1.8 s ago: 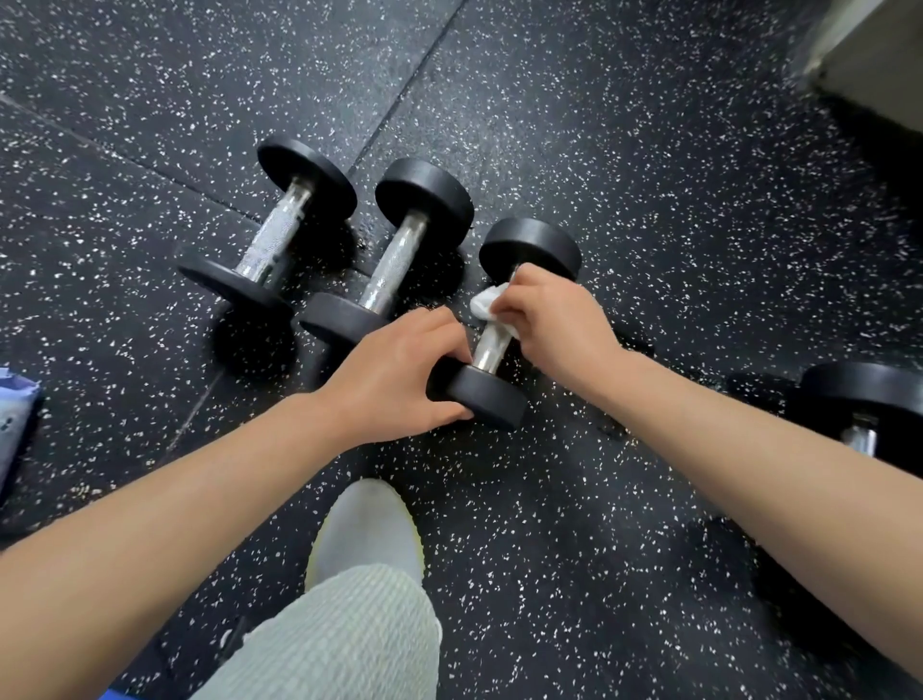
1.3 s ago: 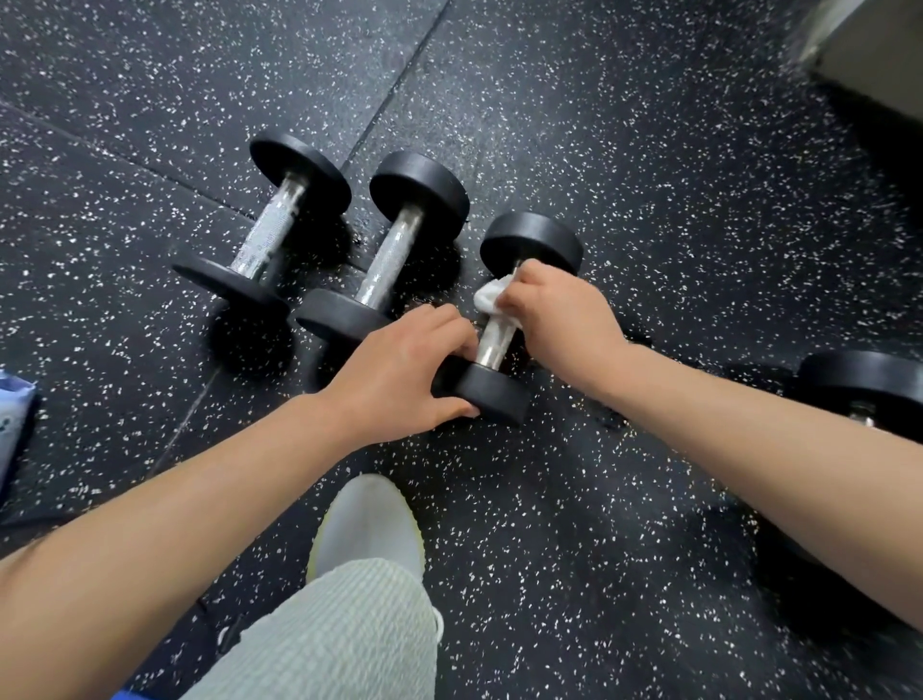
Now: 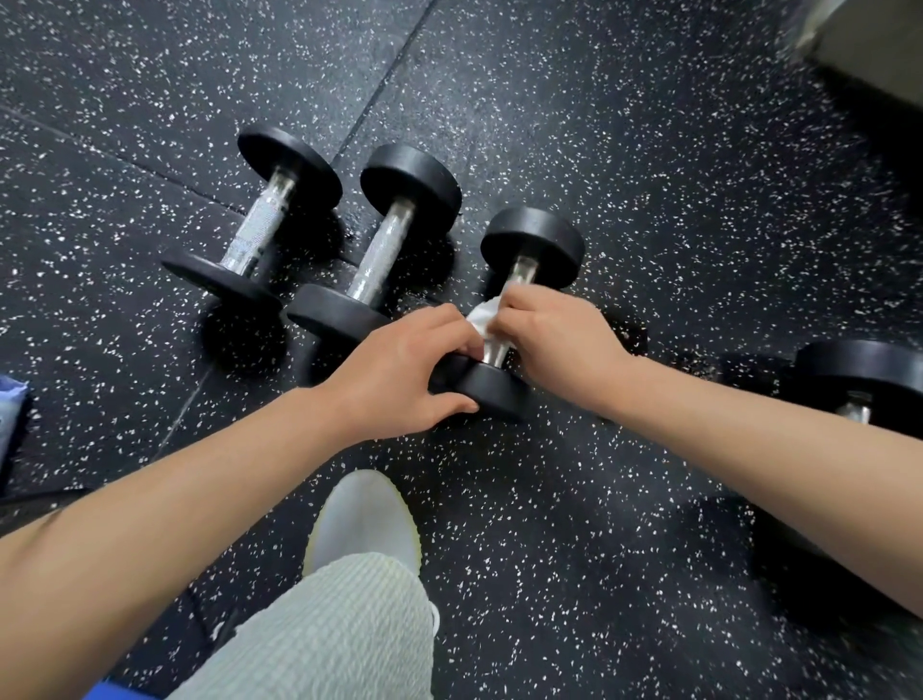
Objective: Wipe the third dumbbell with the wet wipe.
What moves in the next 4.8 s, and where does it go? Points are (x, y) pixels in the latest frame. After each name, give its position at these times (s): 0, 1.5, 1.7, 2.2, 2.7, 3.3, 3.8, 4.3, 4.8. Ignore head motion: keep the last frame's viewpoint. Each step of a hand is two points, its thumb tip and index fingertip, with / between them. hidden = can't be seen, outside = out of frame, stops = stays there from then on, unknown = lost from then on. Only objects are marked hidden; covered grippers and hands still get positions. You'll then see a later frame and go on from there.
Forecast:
white wet wipe: (486, 316) (521, 278) (512, 298) (501, 317) (501, 333) (504, 350) (514, 332) (529, 289) (532, 277)
small black dumbbell with chrome handle: (508, 313) (526, 321) (526, 320) (528, 319) (531, 321) (531, 318) (537, 323) stops
left hand: (478, 408)/(477, 358) (515, 411)/(495, 367) (512, 409)/(496, 366) (514, 413)/(493, 364) (513, 419)/(498, 365) (499, 393)/(490, 364) (518, 404)/(506, 370) (527, 406)/(502, 369) (529, 407)/(503, 370)
right hand: (524, 340)/(502, 338) (558, 302)/(541, 297) (552, 335)/(536, 325) (540, 346)/(521, 338) (527, 355)/(513, 353) (524, 366)/(510, 367) (528, 347)/(521, 347) (568, 317)/(547, 305) (573, 307)/(559, 298)

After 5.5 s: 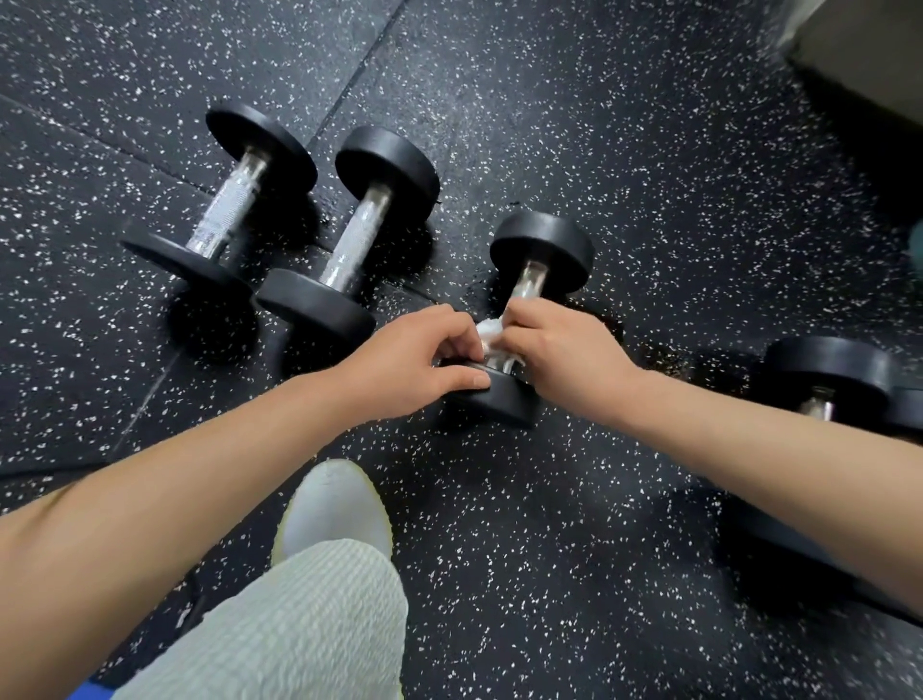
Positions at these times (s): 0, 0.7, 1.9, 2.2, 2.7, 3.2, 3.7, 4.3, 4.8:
white wet wipe: (490, 333) (499, 314) (520, 278) (505, 319) (513, 315) (527, 287) (531, 305) (521, 360) (523, 349)
small black dumbbell with chrome handle: (518, 316) (523, 321) (530, 323) (532, 326) (534, 326) (539, 327) (551, 328) stops
left hand: (488, 381)/(478, 362) (500, 391)/(480, 367) (503, 399)/(493, 375) (501, 389)/(502, 375) (508, 391)/(501, 373) (507, 385)/(507, 378) (524, 392)/(513, 379) (532, 400)/(517, 384) (529, 398)/(514, 382)
right hand: (532, 359)/(507, 350) (533, 334)/(509, 329) (561, 298)/(548, 295) (553, 338)/(534, 335) (557, 338)/(535, 332) (567, 308)/(545, 301) (562, 330)/(542, 325) (546, 388)/(532, 389) (561, 370)/(539, 364)

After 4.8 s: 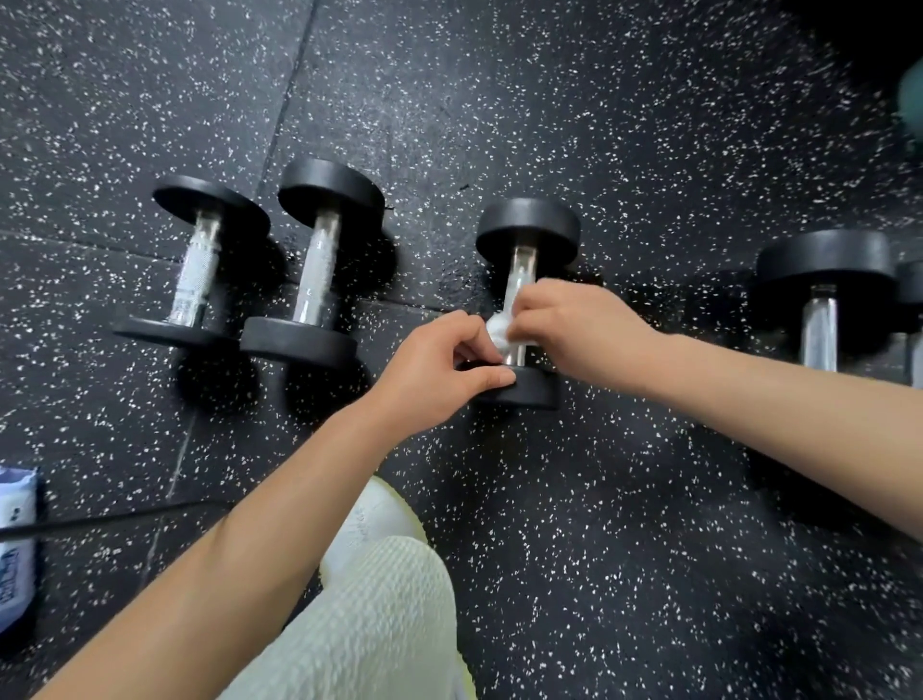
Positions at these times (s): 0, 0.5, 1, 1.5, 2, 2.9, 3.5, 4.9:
white wet wipe: (499, 331) (501, 276) (510, 263) (512, 273) (507, 303) (516, 305) (516, 337) (524, 293)
small black dumbbell with chrome handle: (519, 303) (520, 305) (528, 306) (528, 305) (530, 306) (539, 307) stops
left hand: (509, 377)/(490, 366) (511, 378)/(495, 367) (516, 411)/(520, 365) (513, 409)/(507, 362) (514, 411)/(510, 365) (511, 381)/(527, 371) (516, 384)/(522, 365) (531, 383)/(524, 370)
right hand: (541, 341)/(517, 341) (541, 295)/(522, 292) (558, 285)/(539, 284) (552, 294)/(536, 293) (547, 320)/(524, 320) (558, 319)/(532, 318) (557, 355)/(532, 359) (568, 315)/(548, 308)

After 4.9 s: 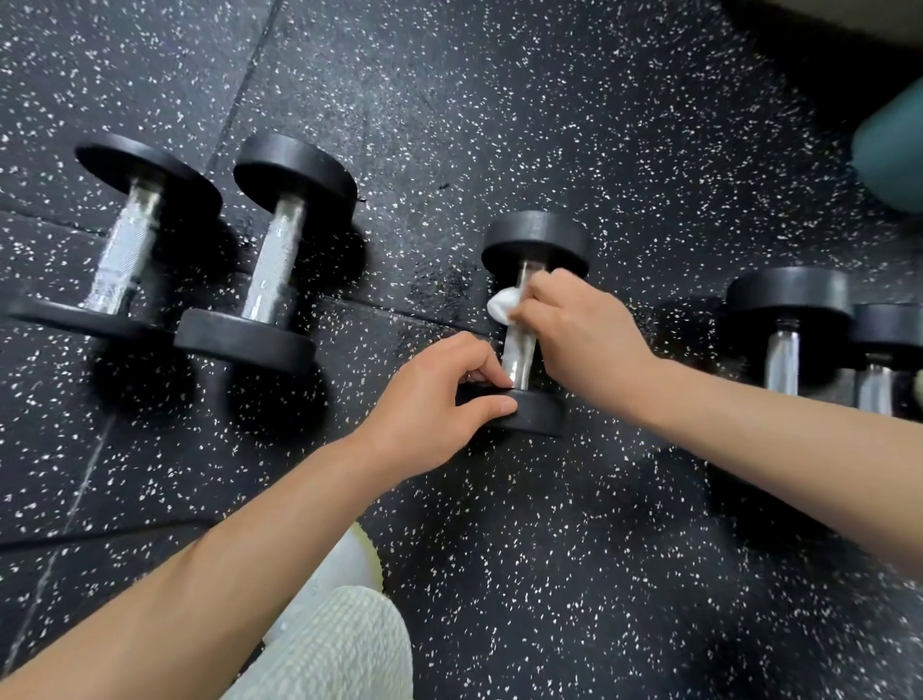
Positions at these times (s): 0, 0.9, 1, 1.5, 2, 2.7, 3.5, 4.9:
white wet wipe: (503, 305) (509, 334) (508, 362) (516, 361) (519, 349) (534, 295) (540, 325) (558, 340)
small black dumbbell with chrome handle: (524, 323) (537, 328) (538, 327) (543, 327) (547, 330) (555, 333) (566, 336) (585, 341)
left hand: (508, 403)/(502, 389) (522, 408)/(501, 390) (524, 410)/(502, 391) (523, 405)/(514, 389) (522, 405)/(523, 393) (539, 410)/(536, 392) (553, 435)/(565, 394) (561, 446)/(569, 404)
right hand: (548, 331)/(527, 323) (545, 352)/(524, 351) (540, 378)/(525, 384) (537, 379)/(526, 383) (546, 365)/(529, 365) (572, 318)/(547, 313) (579, 344)/(556, 338) (605, 365)/(583, 354)

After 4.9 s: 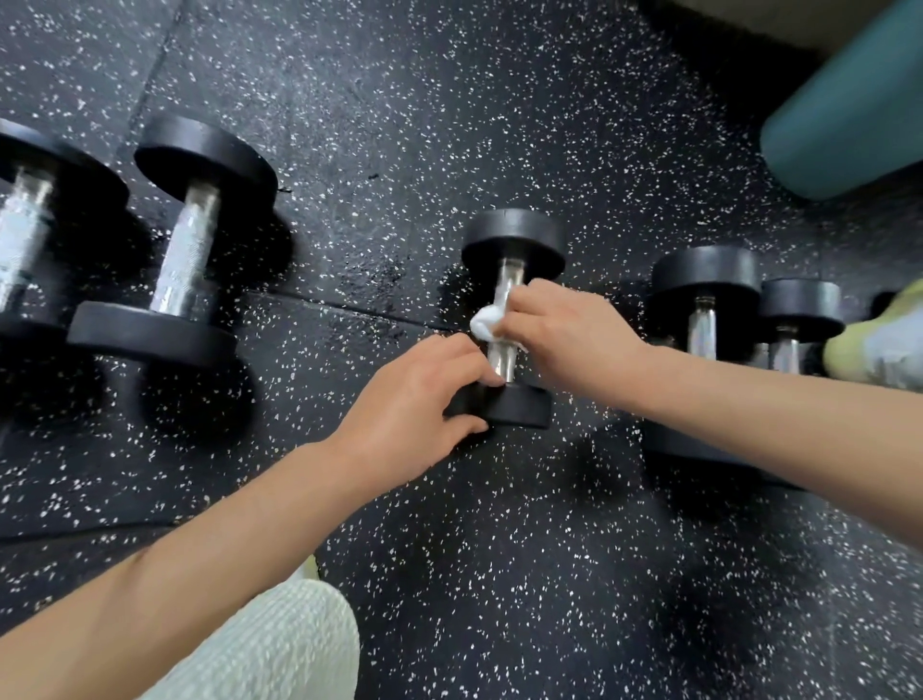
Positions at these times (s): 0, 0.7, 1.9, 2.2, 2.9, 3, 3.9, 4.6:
white wet wipe: (487, 323) (502, 300) (509, 351) (514, 299) (510, 342) (520, 289) (543, 316) (632, 341)
small black dumbbell with chrome handle: (506, 320) (518, 322) (531, 322) (535, 326) (539, 326) (542, 326) (546, 327) (612, 337)
left hand: (488, 426)/(493, 383) (505, 426)/(509, 386) (523, 426)/(522, 386) (522, 427)/(532, 386) (508, 427)/(536, 382) (509, 431)/(545, 384) (505, 428)/(546, 370) (579, 446)/(613, 374)
right hand: (534, 346)/(511, 336) (531, 320)/(515, 316) (556, 375)/(534, 379) (561, 319)/(532, 314) (556, 357)/(536, 362) (565, 305)/(527, 304) (539, 327)/(553, 321) (632, 354)/(646, 358)

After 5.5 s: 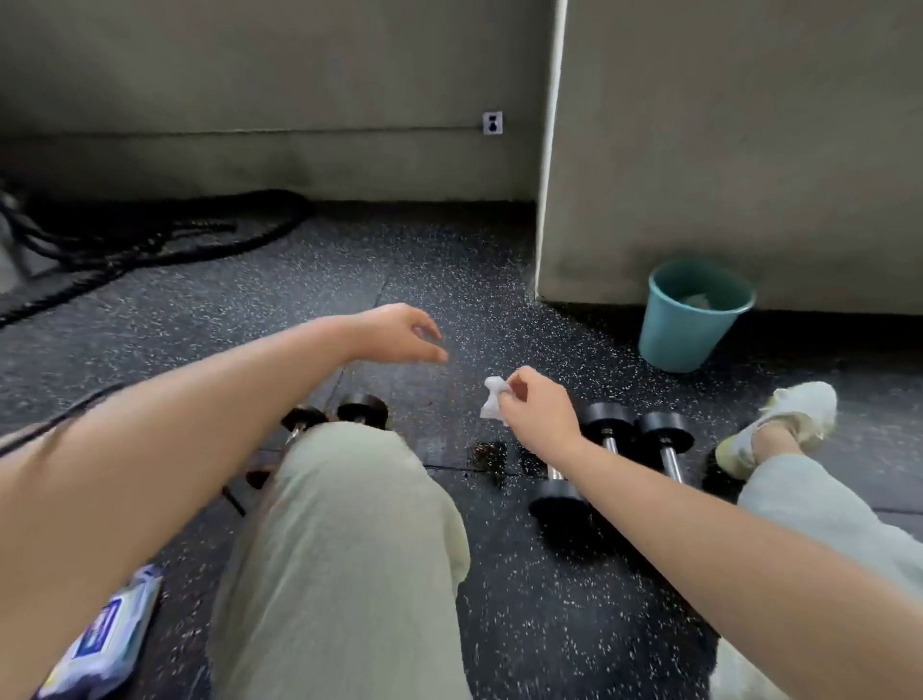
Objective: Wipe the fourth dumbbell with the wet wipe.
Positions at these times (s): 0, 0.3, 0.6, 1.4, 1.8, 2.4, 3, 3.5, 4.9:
white wet wipe: (495, 398) (471, 432) (491, 488) (386, 440) (382, 420) (364, 427) (360, 445) (362, 453) (362, 457)
black dumbbell with thick chrome handle: (358, 417) (358, 417) (358, 417) (354, 435) (366, 438) (369, 438) stops
left hand: (449, 358)/(441, 345) (433, 384)/(420, 370) (387, 470)/(372, 460) (375, 465)/(314, 461) (386, 478)/(323, 465) (386, 478)/(332, 462) (388, 476)/(334, 460) (392, 478)/(337, 461) (398, 477)/(346, 475)
right hand: (506, 392)/(509, 399) (481, 423)/(486, 430) (501, 481)/(500, 491) (386, 421)/(391, 443) (391, 427)/(388, 423) (370, 438)/(374, 437) (371, 453)/(368, 451) (376, 453)/(369, 455) (379, 463)/(371, 466)

